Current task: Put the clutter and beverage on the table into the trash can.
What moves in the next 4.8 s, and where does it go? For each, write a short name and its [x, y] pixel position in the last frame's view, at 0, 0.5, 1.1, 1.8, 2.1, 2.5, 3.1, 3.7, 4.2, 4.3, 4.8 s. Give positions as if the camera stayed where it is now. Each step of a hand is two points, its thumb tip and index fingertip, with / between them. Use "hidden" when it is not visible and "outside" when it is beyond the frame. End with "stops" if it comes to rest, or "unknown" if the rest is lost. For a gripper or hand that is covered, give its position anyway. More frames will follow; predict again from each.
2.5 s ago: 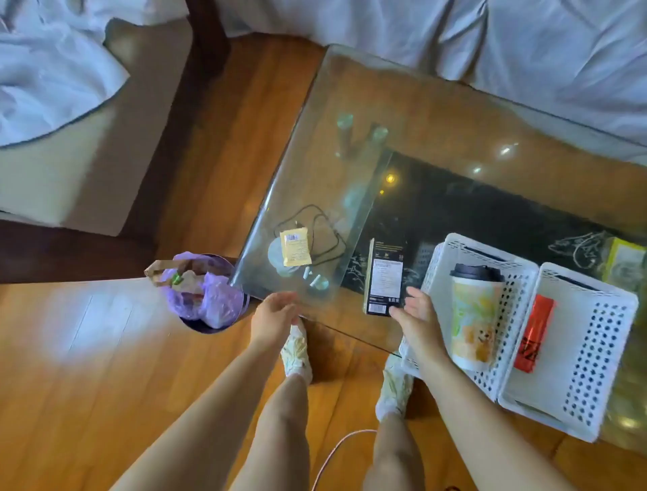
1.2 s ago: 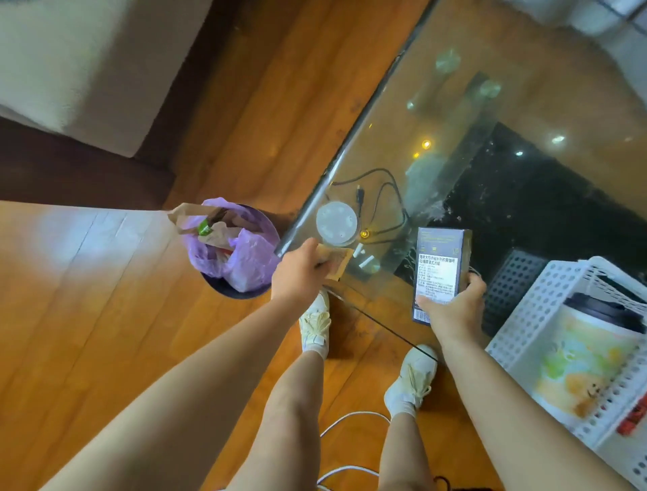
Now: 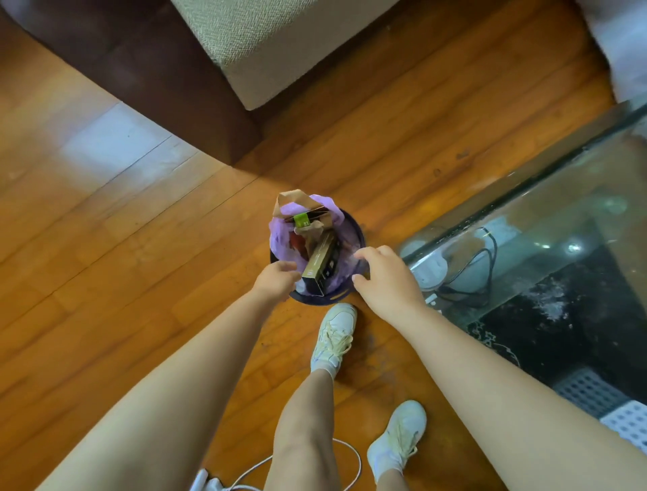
printed paper cup with black lid: outside outside outside outside outside outside outside [249, 285] [288, 255] [291, 257] [302, 250]
red soda can: outside outside outside outside outside outside outside [332, 306] [343, 269] [344, 266] [333, 278]
left hand: [298, 274]/[296, 265] [396, 389]/[407, 376] outside outside/[615, 452] outside/[629, 465] outside outside/[467, 487] [280, 310]/[240, 263] [310, 272]/[278, 230] [309, 272]/[282, 233] [298, 300]/[262, 270]
right hand: [355, 270]/[354, 249] [491, 429]/[481, 402] outside outside outside outside outside [321, 301]/[341, 300] [331, 270]/[355, 262] [333, 264]/[359, 258] [329, 284]/[346, 269]

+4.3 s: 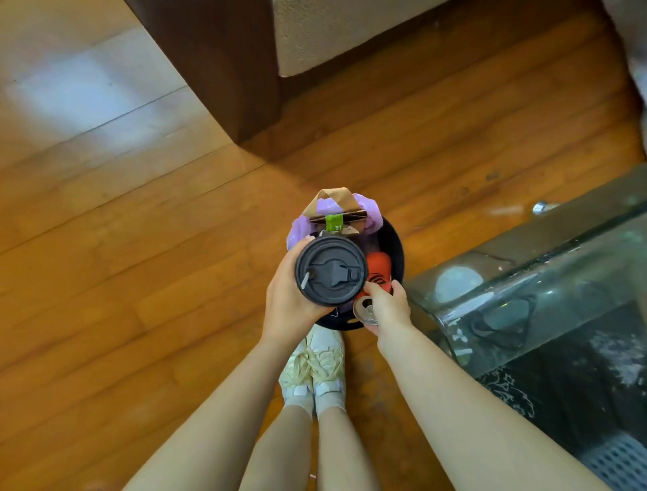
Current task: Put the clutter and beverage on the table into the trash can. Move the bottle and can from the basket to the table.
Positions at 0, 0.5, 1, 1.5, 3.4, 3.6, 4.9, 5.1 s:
printed paper cup with black lid: [331, 271] [352, 250] stops
red soda can: [374, 285] [359, 295] stops
left hand: [350, 293]/[324, 237] [320, 325]/[274, 278] outside unknown
right hand: [365, 282]/[392, 278] [364, 309]/[380, 290] outside unknown

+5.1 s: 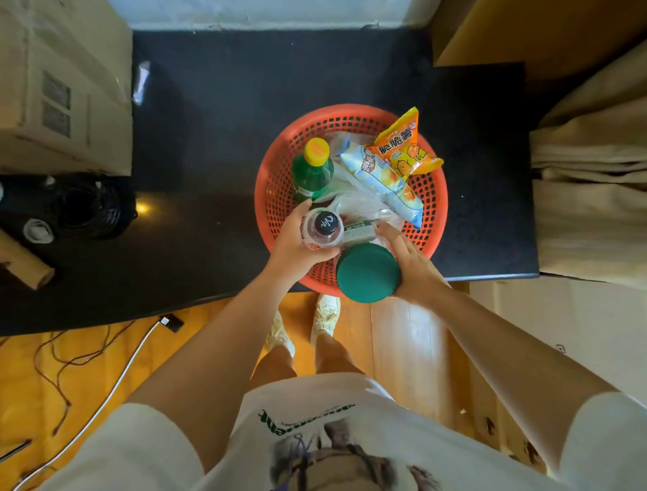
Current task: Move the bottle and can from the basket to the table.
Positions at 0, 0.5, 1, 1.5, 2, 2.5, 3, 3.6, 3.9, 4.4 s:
white and pink bottle with black cap: [321, 229] [307, 230] [250, 247] [225, 468] outside outside outside outside outside outside
clear jar with green lid: [368, 264] [373, 255] [423, 333] outside outside outside outside outside outside outside
left hand: [339, 256]/[323, 211] [323, 243]/[305, 212] [220, 230]/[236, 201] [266, 439]/[279, 477] outside outside outside outside outside outside
right hand: [375, 294]/[376, 225] [377, 294]/[394, 221] [414, 355]/[459, 306] outside outside outside outside outside outside outside

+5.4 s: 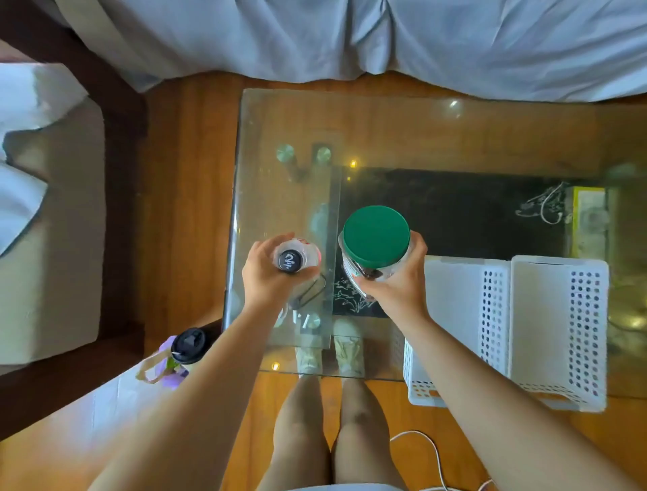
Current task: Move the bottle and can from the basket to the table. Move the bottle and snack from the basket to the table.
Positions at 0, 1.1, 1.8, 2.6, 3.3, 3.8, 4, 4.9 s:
clear jar with green lid: [374, 246] [363, 272] stops
left hand: [320, 267]/[294, 231] [250, 455]/[258, 448] outside outside outside outside outside outside
right hand: [354, 278]/[399, 232] [385, 398]/[379, 388] outside outside outside outside outside outside

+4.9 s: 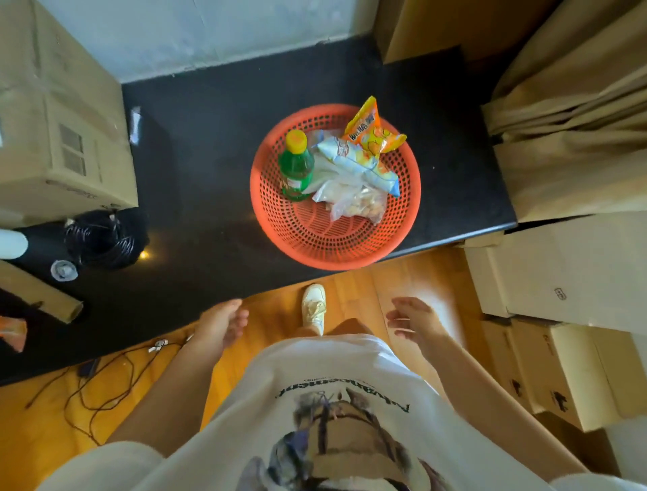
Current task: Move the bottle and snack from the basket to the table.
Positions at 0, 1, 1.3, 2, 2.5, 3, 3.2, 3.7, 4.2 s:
green bottle with yellow cap: [295, 166] [289, 187] [272, 182] [373, 267] outside outside outside outside outside
light blue snack bag: [359, 165] [354, 166] [385, 183] [439, 395] outside outside outside outside outside
left hand: [238, 302]/[243, 302] [315, 180]/[293, 155] [295, 168]/[290, 140] [432, 257]/[432, 262] outside outside outside outside outside
right hand: [394, 304]/[392, 302] [370, 187]/[380, 164] [379, 198]/[383, 188] [409, 396]/[433, 375] outside outside outside outside outside

